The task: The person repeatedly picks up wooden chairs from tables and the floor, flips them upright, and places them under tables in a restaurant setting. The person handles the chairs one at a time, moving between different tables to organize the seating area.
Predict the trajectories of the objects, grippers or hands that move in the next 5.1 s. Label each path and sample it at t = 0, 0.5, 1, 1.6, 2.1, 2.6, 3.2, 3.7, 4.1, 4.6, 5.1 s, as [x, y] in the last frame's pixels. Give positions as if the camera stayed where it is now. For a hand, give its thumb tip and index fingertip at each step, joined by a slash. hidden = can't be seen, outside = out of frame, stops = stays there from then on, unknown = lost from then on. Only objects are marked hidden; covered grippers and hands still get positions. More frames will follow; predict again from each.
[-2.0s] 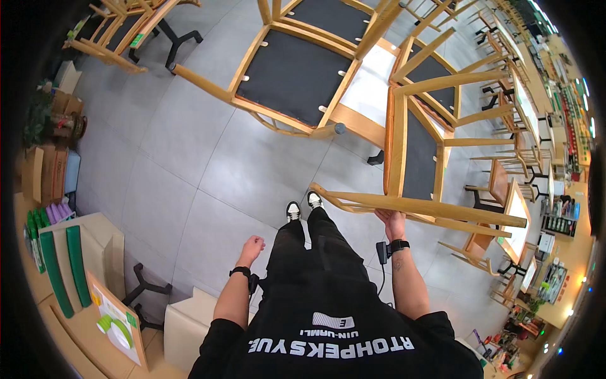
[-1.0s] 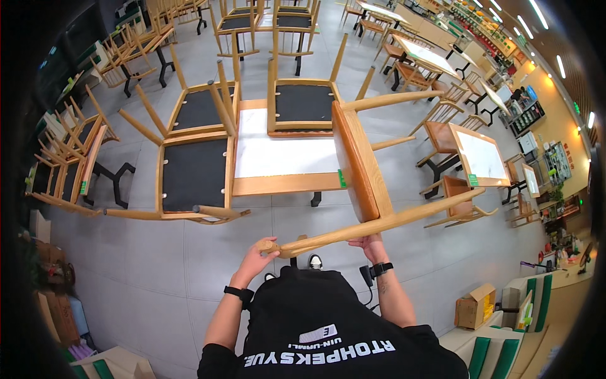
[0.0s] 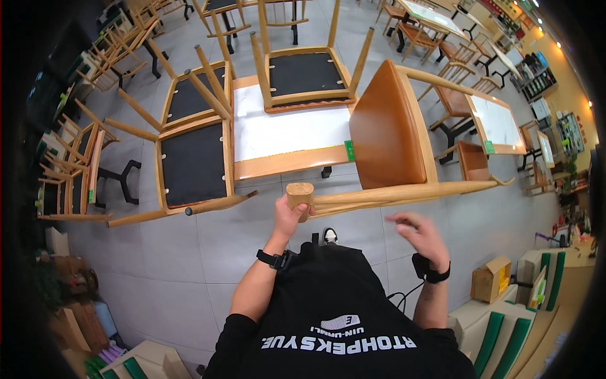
wooden chair with brown seat: [393, 137] [403, 145] [416, 155] [443, 217] [382, 230] [327, 204] [326, 199] [326, 192] [325, 182] stops
left hand: [305, 206]/[308, 195] [334, 222]/[330, 205] [342, 221]/[340, 210] [403, 271]/[407, 251] [368, 276]/[365, 264] [345, 242]/[338, 234] [344, 250]/[343, 240] [315, 238]/[302, 228] [317, 211]/[301, 204] [318, 208]/[304, 202] [318, 213]/[304, 206]
right hand: [396, 231]/[395, 220] [370, 198]/[379, 206] [410, 199]/[412, 210] [475, 246]/[465, 252] [424, 243]/[416, 256] [376, 222]/[370, 226] [401, 227]/[393, 225] [366, 211]/[368, 216] [363, 186]/[366, 191] stops

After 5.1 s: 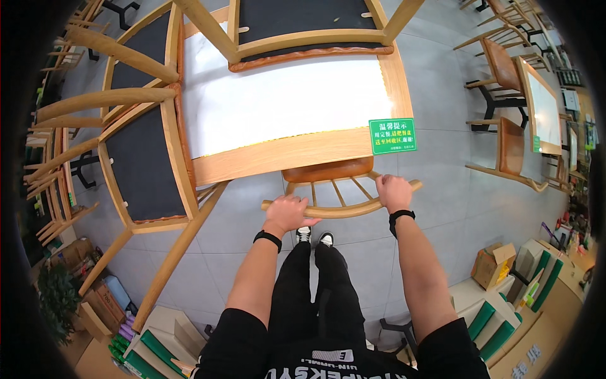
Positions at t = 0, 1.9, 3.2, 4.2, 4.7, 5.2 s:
wooden chair with brown seat: [329, 172] [310, 179] stops
wooden chair with brown seat: [147, 168] [147, 168] [180, 153] [135, 187] [113, 222] [94, 236]
left hand: [319, 221]/[299, 208] [256, 315]/[262, 314] [137, 297]/[140, 294] [132, 271]/[135, 271] [132, 258]/[137, 260] [116, 239]/[113, 222]
right hand: [382, 176]/[385, 184] [251, 247]/[259, 244] [201, 200]/[207, 194] [175, 220]/[177, 219] [154, 245]/[158, 239] [141, 259]/[140, 248]

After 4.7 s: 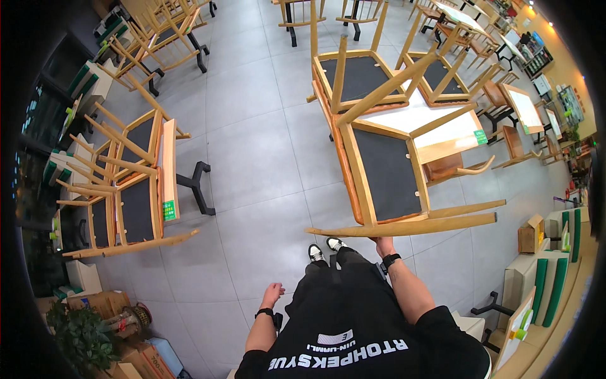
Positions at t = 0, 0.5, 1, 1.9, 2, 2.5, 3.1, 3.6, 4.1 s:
wooden chair with brown seat: [385, 176] [410, 166] [441, 180] [455, 179] [456, 180] [470, 187] [484, 200] [475, 280] [446, 321]
left hand: [280, 282]/[281, 286] [313, 234]/[299, 218] [324, 212]/[320, 204] [348, 211]/[342, 201] [350, 213]/[345, 202] [358, 212]/[352, 201] [382, 231]/[368, 220] [403, 310]/[378, 312] [394, 337]/[377, 343]
right hand: [376, 224]/[373, 221] [396, 218]/[385, 214] [405, 223]/[399, 221] [425, 219]/[411, 216] [427, 220]/[413, 216] [418, 227]/[434, 213] [419, 246]/[432, 241] [420, 296]/[430, 291] [400, 320]/[408, 315]

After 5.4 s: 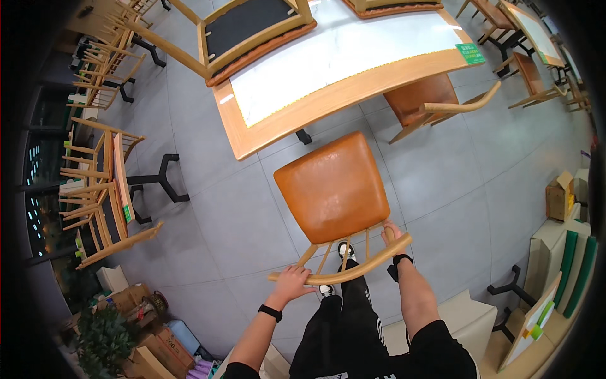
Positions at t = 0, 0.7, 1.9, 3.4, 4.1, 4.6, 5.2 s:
wooden chair with brown seat: [333, 191] [327, 185] [311, 143] [326, 154] stops
left hand: [318, 289]/[310, 273] [329, 276]/[313, 270] [310, 193]/[296, 185] [199, 250]/[201, 250] [143, 168]/[146, 172] [154, 87]/[156, 90] [179, 29]/[179, 33]
right hand: [383, 233]/[385, 226] [410, 229]/[400, 224] [383, 147]/[383, 153] [229, 170]/[236, 175] [193, 94]/[200, 99] [197, 47]/[200, 52] [255, 20]/[257, 26]

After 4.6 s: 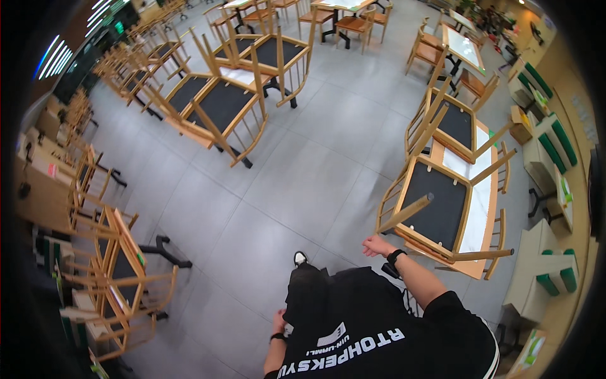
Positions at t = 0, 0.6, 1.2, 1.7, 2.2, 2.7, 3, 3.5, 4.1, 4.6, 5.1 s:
wooden chair with brown seat: [433, 206] [433, 206] [430, 209] [437, 200] [458, 170] [472, 169] [477, 175] [481, 154] [480, 151] [477, 180] [411, 209]
left hand: [285, 309]/[286, 310] [242, 224]/[242, 229] [268, 149]/[265, 153] [282, 137]/[278, 140] [355, 139]/[353, 140] [415, 150]/[416, 156] [436, 150]/[434, 156] [430, 142]/[427, 150] [420, 146]/[416, 155] [407, 168]/[405, 172] [359, 190]/[375, 201]
right hand: [363, 243]/[362, 246] [371, 186]/[369, 190] [391, 201]/[387, 209] [400, 207]/[399, 207] [414, 195]/[407, 190] [422, 213]/[415, 206] [428, 218]/[423, 210] [442, 202]/[439, 195] [441, 167]/[451, 173] [419, 213]/[427, 217] [347, 287]/[354, 291]

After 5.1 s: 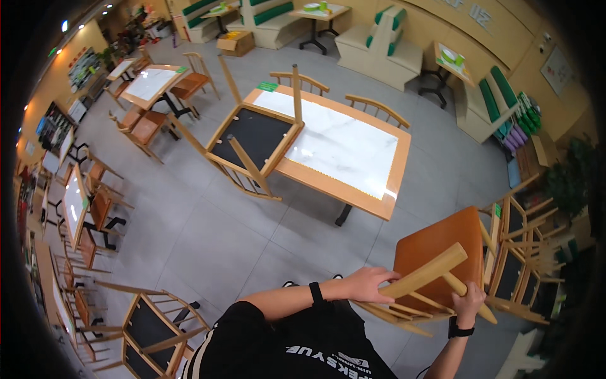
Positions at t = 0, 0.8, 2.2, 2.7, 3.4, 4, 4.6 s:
wooden chair with brown seat: [441, 262] [351, 261] [332, 222] [332, 223] [333, 223] [328, 218] [328, 218]
left hand: [394, 296]/[397, 278] [328, 311]/[325, 304] [332, 253]/[328, 247] [335, 257]/[332, 252] [344, 255]/[340, 245] [235, 285]/[232, 289] [193, 287]/[197, 291]
right hand: [458, 290]/[465, 287] [376, 310]/[383, 307] [349, 256]/[350, 254] [353, 258]/[355, 254] [353, 267]/[362, 261] [336, 293]/[337, 296] [256, 226]/[259, 230]

